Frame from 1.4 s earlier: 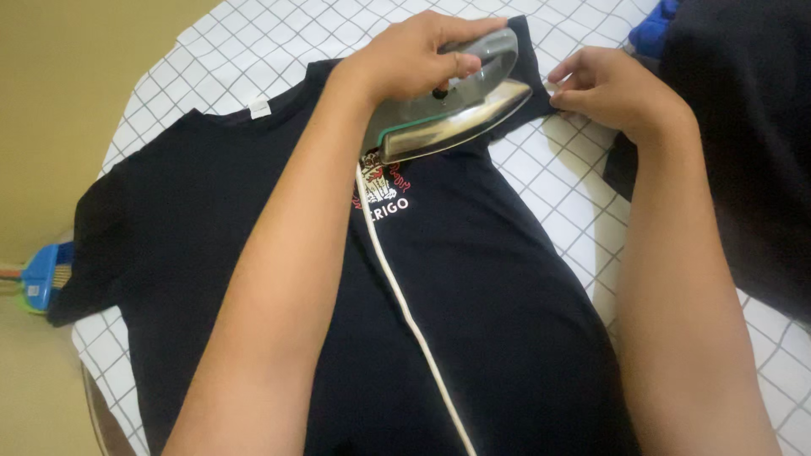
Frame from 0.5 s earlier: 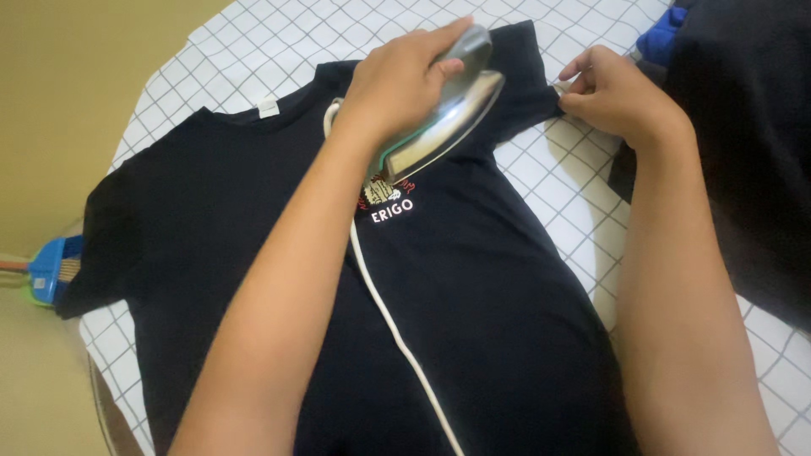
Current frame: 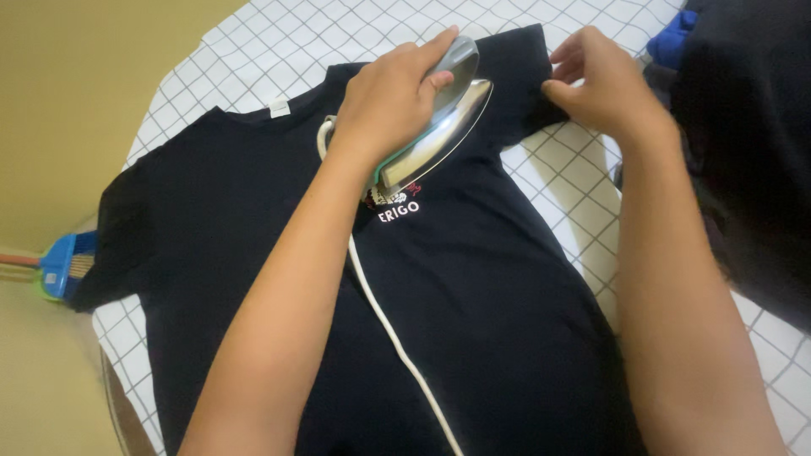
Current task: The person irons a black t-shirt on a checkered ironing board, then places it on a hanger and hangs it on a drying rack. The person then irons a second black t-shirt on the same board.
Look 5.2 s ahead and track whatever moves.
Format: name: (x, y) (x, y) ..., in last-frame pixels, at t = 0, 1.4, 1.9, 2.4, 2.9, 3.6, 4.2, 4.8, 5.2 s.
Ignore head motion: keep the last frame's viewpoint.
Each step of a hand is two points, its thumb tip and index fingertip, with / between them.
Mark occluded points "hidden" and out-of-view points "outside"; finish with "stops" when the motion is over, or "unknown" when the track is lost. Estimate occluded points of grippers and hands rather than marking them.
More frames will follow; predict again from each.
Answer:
grey clothes iron: (428, 127) (396, 159) (395, 161) (421, 158) (415, 175) (448, 178) (445, 202) (420, 195) (420, 201)
left hand: (445, 72)/(453, 28) (409, 130)/(433, 85) (410, 134)/(432, 93) (439, 116)/(443, 74) (359, 100)/(353, 73) (365, 181)/(347, 148) (362, 182)/(351, 148) (362, 189)/(367, 160) (361, 189)/(365, 160)
right hand: (552, 86)/(562, 61) (492, 103)/(497, 59) (491, 102)/(496, 60) (498, 89)/(491, 60) (458, 126)/(476, 89) (447, 136)/(471, 70) (446, 149)/(477, 80) (420, 139)/(456, 82) (423, 147)/(464, 91)

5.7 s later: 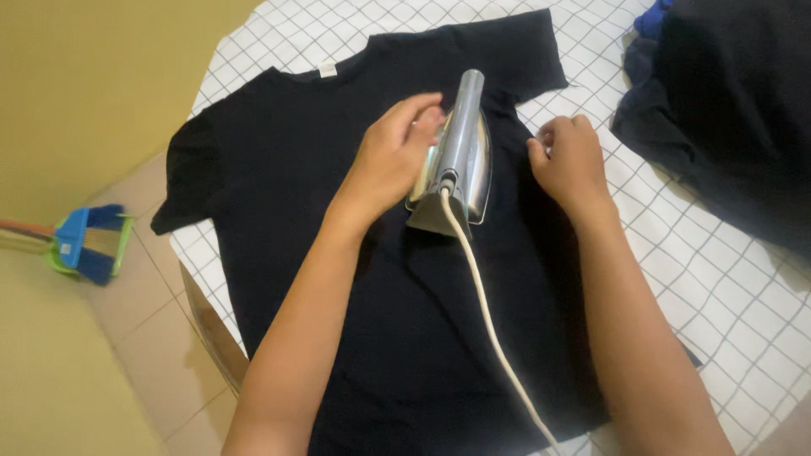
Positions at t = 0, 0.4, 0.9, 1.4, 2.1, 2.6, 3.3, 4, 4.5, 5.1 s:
grey clothes iron: (452, 158) (461, 154) (455, 139) (456, 142) (461, 159) (464, 156) (469, 182) (480, 204) (480, 220) (485, 220)
left hand: (436, 113)/(439, 96) (469, 150)/(457, 80) (436, 134)/(448, 67) (455, 126)/(464, 69) (462, 136)/(470, 105) (467, 131)/(473, 96) (478, 157)/(484, 118) (487, 186)/(500, 144) (484, 205)/(501, 165) (492, 204)/(506, 162)
right hand: (533, 142)/(544, 134) (537, 136)/(547, 136) (544, 136)/(554, 130) (545, 135)/(552, 134) (542, 159)/(549, 139) (551, 176)/(553, 149) (564, 194)/(568, 166) (574, 199)/(580, 197) (572, 211)/(578, 210) (565, 220)/(572, 212)

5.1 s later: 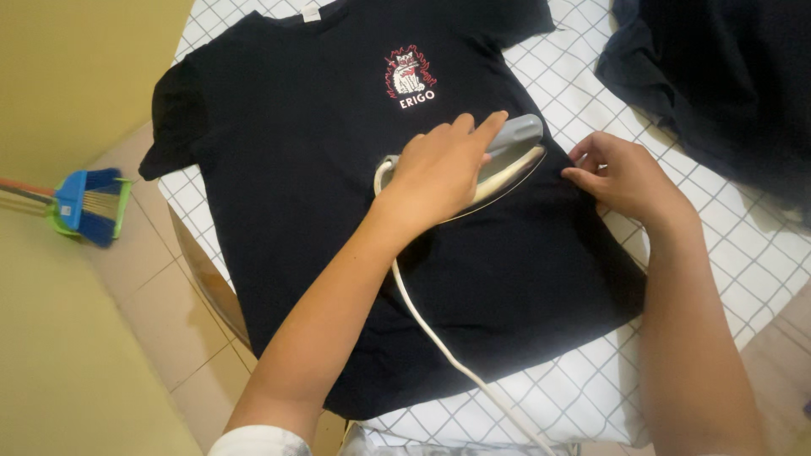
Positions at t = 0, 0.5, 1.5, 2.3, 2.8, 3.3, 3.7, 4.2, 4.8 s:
grey clothes iron: (479, 174) (460, 170) (486, 120) (459, 117) (458, 123) (455, 110) (460, 109) (466, 112) (453, 104)
left hand: (487, 157)/(503, 110) (475, 125)/(460, 70) (367, 125)/(357, 86) (362, 125)/(351, 85) (359, 125)/(349, 85) (354, 127)/(346, 88) (355, 128)/(346, 88) (360, 137)/(342, 92) (357, 134)/(338, 91)
right hand: (564, 174)/(572, 165) (497, 155)/(511, 114) (460, 92)/(454, 42) (454, 89)/(430, 33) (449, 109)/(419, 58) (449, 90)/(425, 36) (453, 86)/(425, 38) (453, 90)/(429, 43) (446, 80)/(426, 30)

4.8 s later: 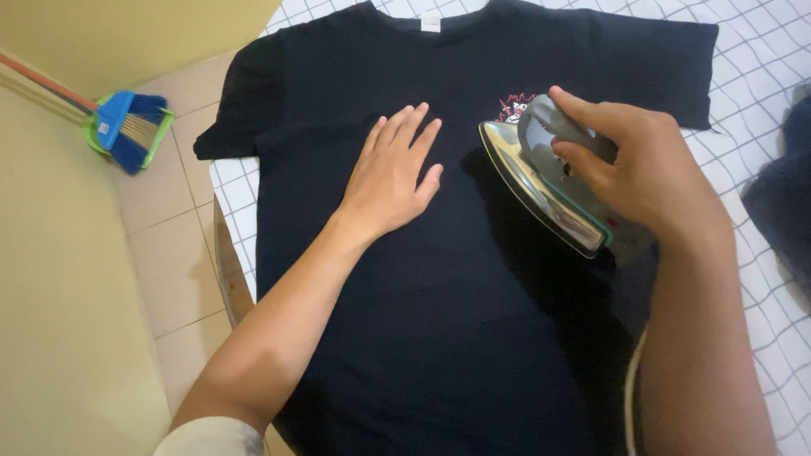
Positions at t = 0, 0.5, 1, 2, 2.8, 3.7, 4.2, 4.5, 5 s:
grey clothes iron: (558, 180) (553, 166) (554, 153) (549, 143) (537, 156) (529, 158) (532, 180) (532, 178) (514, 212)
left hand: (438, 171)/(434, 120) (439, 168)/(435, 116) (441, 160)/(433, 107) (438, 146)/(435, 100) (424, 131)/(430, 89) (417, 130)/(425, 92) (423, 130)/(427, 101) (432, 168)/(418, 123) (401, 195)/(393, 151)
right hand: (559, 153)/(557, 94) (550, 140)/(542, 78) (555, 131)/(543, 66) (554, 121)/(546, 50) (537, 129)/(519, 67) (522, 132)/(497, 70) (525, 170)/(492, 117) (531, 168)/(493, 121) (505, 200)/(474, 149)

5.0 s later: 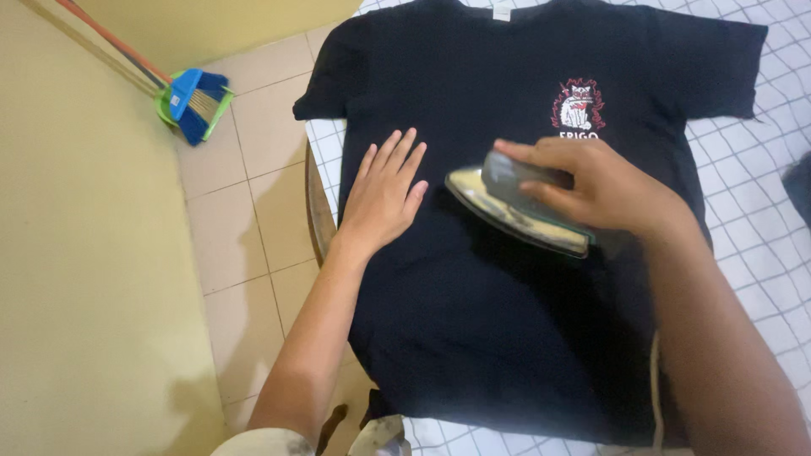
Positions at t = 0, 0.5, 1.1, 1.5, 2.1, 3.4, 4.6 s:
grey clothes iron: (530, 203) (549, 265) (567, 289) (574, 306) (583, 324) outside (757, 167)
left hand: (425, 184)/(421, 144) (425, 192)/(425, 151) (450, 229)/(455, 188) (465, 323)/(471, 235) (458, 364)/(465, 236) outside/(803, 161) outside
right hand: (522, 192)/(497, 145) (553, 257)/(515, 211) (573, 281)/(545, 225) (581, 300)/(554, 241) (584, 321)/(564, 259) (805, 173)/outside outside

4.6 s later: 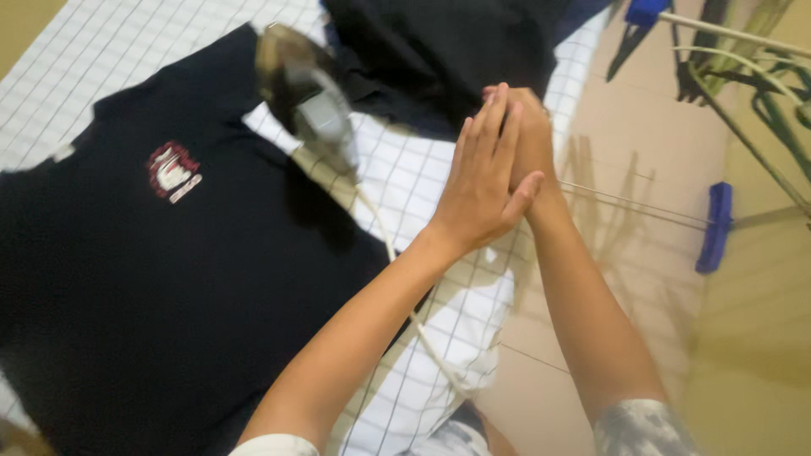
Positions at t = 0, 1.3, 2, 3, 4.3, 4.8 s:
light green plastic hanger: hidden outside (751, 146) (566, 161) (70, 160) (113, 194)
left hand: (539, 179)/(513, 104) (777, 178)/(770, 129) (799, 108)/(806, 72) (564, 33)/outside (19, 183)/outside (51, 191)/(19, 167)
right hand: (487, 111)/(487, 92) (804, 166)/outside (776, 101)/(797, 72) (570, 86)/(581, 48) (83, 138)/(59, 109) (140, 166)/(114, 157)

